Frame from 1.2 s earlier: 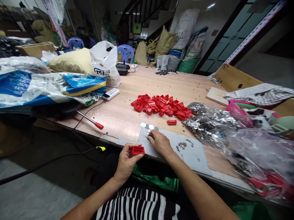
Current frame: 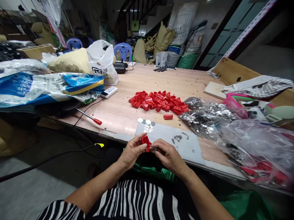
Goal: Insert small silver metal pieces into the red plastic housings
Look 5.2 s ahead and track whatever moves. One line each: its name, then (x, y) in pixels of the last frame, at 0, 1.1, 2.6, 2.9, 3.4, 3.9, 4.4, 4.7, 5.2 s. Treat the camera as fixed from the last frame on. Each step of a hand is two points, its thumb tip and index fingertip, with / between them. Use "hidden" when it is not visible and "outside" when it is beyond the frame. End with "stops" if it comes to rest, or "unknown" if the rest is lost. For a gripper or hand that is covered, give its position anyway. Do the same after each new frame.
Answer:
red plastic housing: (146, 143) (144, 141) (144, 141) (146, 144) (150, 149) (149, 161) hidden hidden hidden
red plastic housing: (168, 117) (168, 117) (168, 117) (168, 117) (168, 117) (168, 117) (167, 119) (153, 142) (149, 153)
small yellow-handled screwdriver: (155, 149) (151, 146) (151, 146) (158, 149) (157, 150) (171, 130) (165, 135) (160, 139) (193, 141)
left hand: (147, 145)/(147, 134) (146, 146)/(149, 137) (148, 147)/(148, 140) (148, 143)/(146, 141) (147, 144)/(148, 146) (153, 167)/(155, 162) (152, 166)/(154, 160) (151, 147)/(148, 133) (154, 148)/(152, 147)
right hand: (154, 150)/(149, 150) (153, 147)/(149, 146) (153, 147)/(149, 145) (159, 150)/(154, 142) (156, 152)/(151, 145) (168, 131)/(166, 126) (169, 118)/(167, 116) (156, 141)/(153, 142) (191, 141)/(192, 140)

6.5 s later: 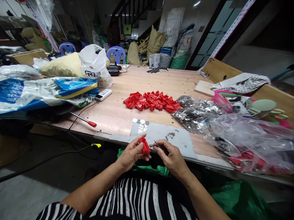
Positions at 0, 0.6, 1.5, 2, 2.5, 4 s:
red plastic housing: (145, 146) (146, 153) (147, 156) (146, 151) (144, 151) (137, 143)
small yellow-handled screwdriver: (158, 145) (155, 149) (157, 147) (157, 145) (154, 146) (147, 136)
left hand: (144, 143)/(146, 135) (145, 146)/(151, 150) (148, 148)/(153, 148) (150, 157)/(151, 146) (145, 155)/(147, 147) (141, 146)/(140, 139)
right hand: (155, 147)/(153, 147) (153, 150)/(148, 148) (150, 151)/(156, 150) (151, 148)/(154, 147) (150, 151)/(149, 146) (144, 138)/(144, 139)

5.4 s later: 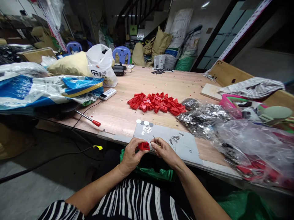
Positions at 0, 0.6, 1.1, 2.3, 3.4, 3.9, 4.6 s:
red plastic housing: hidden hidden hidden hidden hidden (145, 105) (145, 148)
small yellow-handled screwdriver: (156, 141) (153, 147) (149, 148) (155, 150) (163, 130) hidden hidden
left hand: (147, 150)/(147, 143) (145, 146)/(150, 137) (144, 146)/(149, 138) (145, 143)/(145, 144) (151, 162)/(150, 157) (150, 161)/(148, 157) (145, 147)/(146, 146)
right hand: (151, 142)/(151, 144) (153, 147)/(150, 147) (152, 148)/(149, 149) (153, 153)/(147, 143) (158, 130)/(156, 127) (145, 112)/(141, 106) (150, 156)/(148, 147)

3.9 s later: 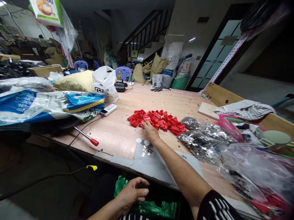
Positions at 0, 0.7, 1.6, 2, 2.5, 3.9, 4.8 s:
red plastic housing: (145, 123) (145, 175) (144, 176) (148, 182) (149, 185) (152, 190) (149, 187)
small yellow-handled screwdriver: hidden hidden (176, 163) (159, 173) (159, 178) (162, 177) (160, 179)
left hand: (150, 191)/(149, 185) (145, 173)/(146, 172) (142, 173)/(148, 168) (145, 175)/(150, 174) (148, 177)/(152, 180) (153, 177)/(156, 173) (151, 193)/(154, 182)
right hand: (145, 130)/(141, 123) (151, 186)/(149, 174) (172, 165)/(172, 166) (156, 175)/(155, 175) (158, 180)/(154, 180) (156, 184)/(160, 181) (155, 187)/(153, 180)

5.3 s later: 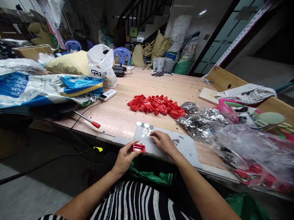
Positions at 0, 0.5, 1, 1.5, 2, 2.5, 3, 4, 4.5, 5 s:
red plastic housing: (139, 148) (137, 147) (143, 146) (146, 148) (144, 146) (144, 145) (143, 146) (148, 154) (152, 165) hidden
small yellow-handled screwdriver: (154, 134) (152, 131) (154, 146) (156, 151) (156, 151) (152, 151) (149, 150) hidden hidden (184, 136)
left hand: (140, 151)/(139, 141) (138, 149)/(138, 139) (144, 147)/(143, 136) (147, 149)/(147, 139) (147, 152)/(148, 143) (146, 150)/(149, 141) (146, 151)/(148, 143) (146, 147)/(148, 150) (153, 166)/(153, 158) (152, 165)/(153, 161)
right hand: (151, 137)/(150, 137) (151, 134)/(150, 134) (151, 147)/(149, 148) (151, 154)/(150, 152) (155, 152)/(151, 148) (153, 152)/(149, 151) (151, 152)/(148, 151) (156, 155)/(149, 150) (169, 154)/(163, 151) (180, 136)/(178, 134)

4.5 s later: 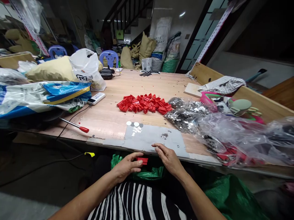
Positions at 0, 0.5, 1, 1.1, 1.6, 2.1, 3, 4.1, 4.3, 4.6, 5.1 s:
red plastic housing: hidden hidden hidden hidden hidden hidden (147, 120) (150, 121) (152, 124) (153, 135) (154, 146)
bunch of red plastic housings: hidden hidden (155, 106) (153, 106) (149, 116) (152, 120) (156, 120) stops
small yellow-handled screwdriver: hidden (170, 130) hidden hidden hidden hidden (174, 136) (181, 142) (184, 142) (184, 143) (169, 146)
left hand: (143, 161)/(143, 154) (142, 160)/(144, 157) (140, 160)/(142, 158) (140, 160)/(142, 158) (141, 159)/(142, 158) (141, 160)/(142, 158) (143, 163)/(144, 160) (157, 127)/(159, 122) (160, 127)/(160, 118) (157, 136)/(155, 130) (157, 149)/(158, 142)
right hand: (156, 147)/(152, 146) (167, 130)/(166, 128) (154, 113)/(156, 102) (152, 113)/(154, 103) (151, 121)/(150, 112) (159, 126)/(157, 119) (169, 136)/(168, 136) (176, 140)/(175, 140) (178, 141)/(176, 140) (177, 140)/(175, 140) (165, 146)/(163, 146)

